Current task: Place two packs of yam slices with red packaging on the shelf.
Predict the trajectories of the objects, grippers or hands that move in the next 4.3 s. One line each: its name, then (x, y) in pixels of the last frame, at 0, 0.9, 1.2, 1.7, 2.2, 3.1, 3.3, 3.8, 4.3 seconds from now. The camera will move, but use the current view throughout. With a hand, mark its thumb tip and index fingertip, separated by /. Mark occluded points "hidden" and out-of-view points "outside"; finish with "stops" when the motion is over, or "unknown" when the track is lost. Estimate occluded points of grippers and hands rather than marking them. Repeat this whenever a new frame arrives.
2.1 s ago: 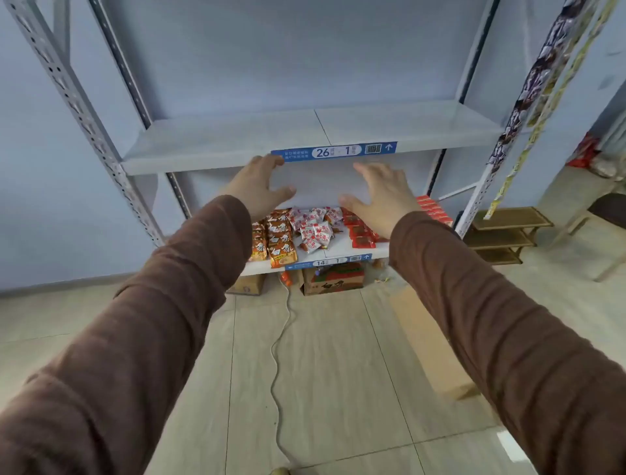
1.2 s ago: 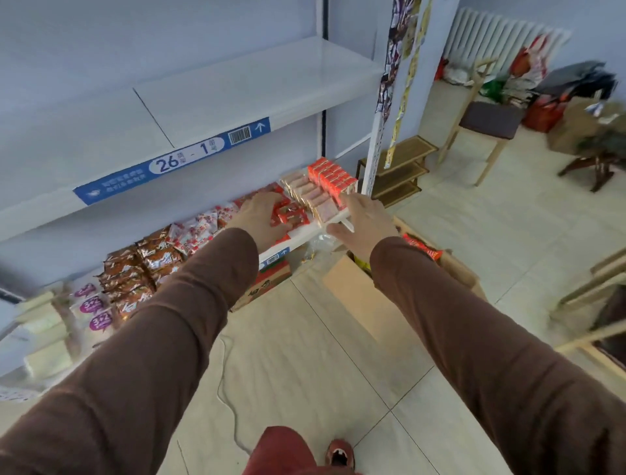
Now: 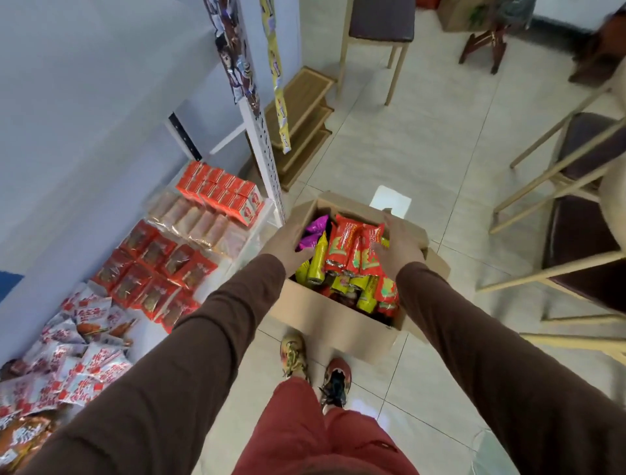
red yam slice pack: (340, 243) (340, 243) (342, 242) (341, 242) (319, 204) outside outside hidden hidden
red yam slice pack: (371, 249) (371, 249) (371, 247) (371, 247) (357, 204) (83, 215) outside hidden hidden
left hand: (311, 253)/(304, 233) (338, 238)/(326, 228) (342, 243)/(327, 238) (346, 250)/(336, 246) (326, 221)/(312, 208) (36, 288)/outside outside unknown
right hand: (374, 243)/(386, 218) (377, 232)/(390, 229) (371, 229)/(386, 233) (364, 233)/(374, 233) (352, 186)/(359, 182) (34, 175)/(71, 122) outside unknown

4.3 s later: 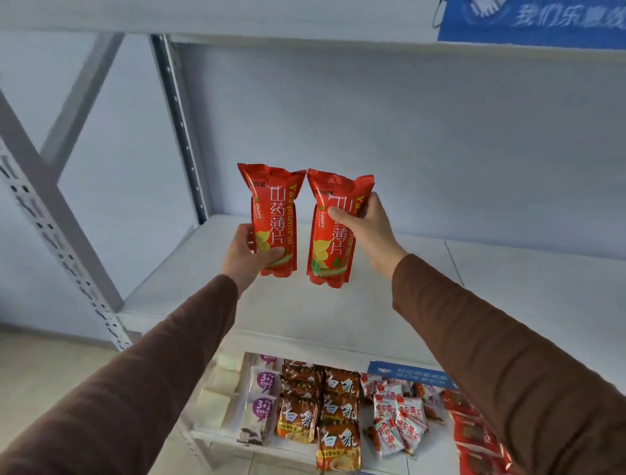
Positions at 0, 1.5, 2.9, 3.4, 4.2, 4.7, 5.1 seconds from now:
red yam slice pack: (273, 218) (232, 192) stops
red yam slice pack: (335, 227) (267, 190) stops
left hand: (284, 240)/(262, 227) (233, 202)/(219, 192) (318, 246)/(320, 214) (532, 376)/(549, 331) outside outside outside
right hand: (329, 205)/(348, 195) (257, 175)/(277, 168) (354, 255)/(375, 228) (582, 425)/(620, 399) outside outside outside

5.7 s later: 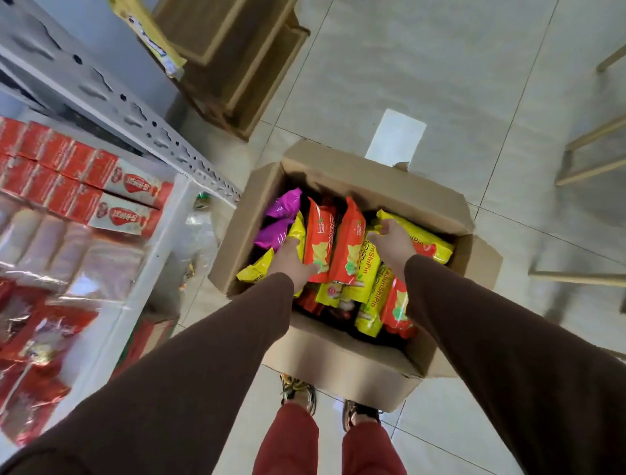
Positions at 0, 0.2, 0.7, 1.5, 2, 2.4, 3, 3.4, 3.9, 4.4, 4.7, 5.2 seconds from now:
red yam slice pack: (319, 238) (319, 238) (319, 240) (261, 238) hidden hidden hidden hidden hidden hidden hidden hidden
red yam slice pack: (347, 242) (347, 242) (342, 243) (317, 223) hidden hidden hidden hidden hidden hidden hidden hidden
left hand: (317, 265)/(296, 239) (321, 262)/(299, 243) (329, 252)/(307, 246) (278, 258)/(246, 240) unknown
right hand: (369, 233)/(382, 223) (366, 231)/(375, 227) (352, 217)/(350, 228) (306, 194)/(311, 186) unknown

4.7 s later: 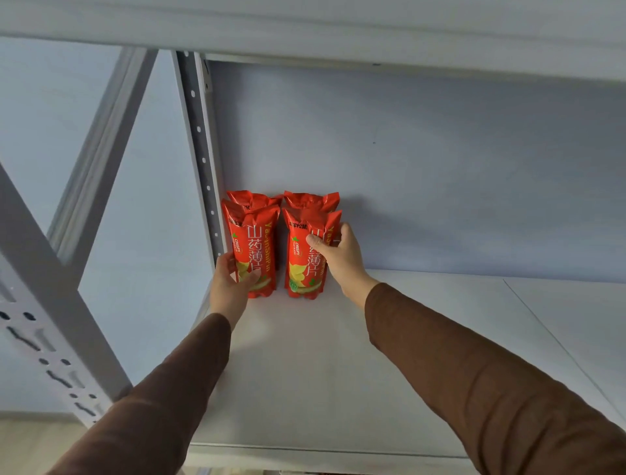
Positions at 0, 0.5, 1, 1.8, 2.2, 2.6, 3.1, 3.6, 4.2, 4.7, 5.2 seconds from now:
red yam slice pack: (253, 248) (253, 248) (263, 262) stops
red yam slice pack: (308, 252) (308, 252) (307, 238) stops
left hand: (258, 264)/(237, 253) (259, 265)/(236, 252) (273, 283)/(245, 250) (547, 427)/(546, 368) outside outside outside outside outside outside outside
right hand: (308, 234)/(324, 232) (307, 239)/(324, 233) (318, 284)/(338, 255) (613, 473)/outside outside outside outside outside outside outside outside

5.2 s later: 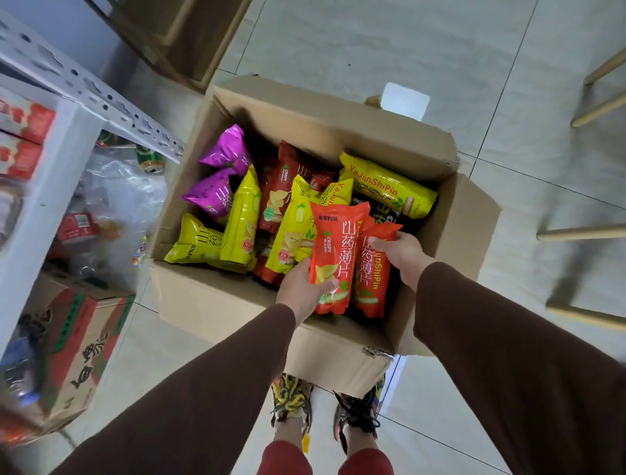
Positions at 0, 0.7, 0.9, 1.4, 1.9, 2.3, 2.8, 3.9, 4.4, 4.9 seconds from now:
red yam slice pack: (335, 257) outside hidden hidden hidden hidden hidden hidden hidden hidden
left hand: (339, 279)/(327, 266) outside unknown

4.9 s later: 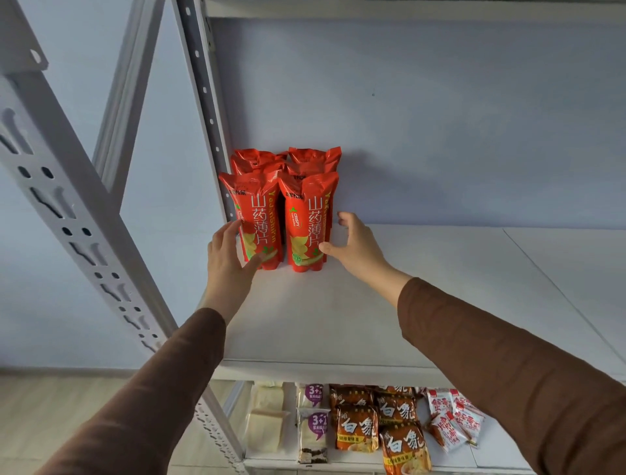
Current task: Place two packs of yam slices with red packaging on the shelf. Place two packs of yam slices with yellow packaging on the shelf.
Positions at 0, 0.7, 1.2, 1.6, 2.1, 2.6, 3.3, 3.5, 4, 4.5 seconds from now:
left hand: (265, 250)/(240, 221) (419, 317)/(416, 271) outside outside outside outside outside outside outside outside
right hand: (317, 241)/(338, 213) (461, 335)/(483, 295) outside outside outside outside outside outside outside outside

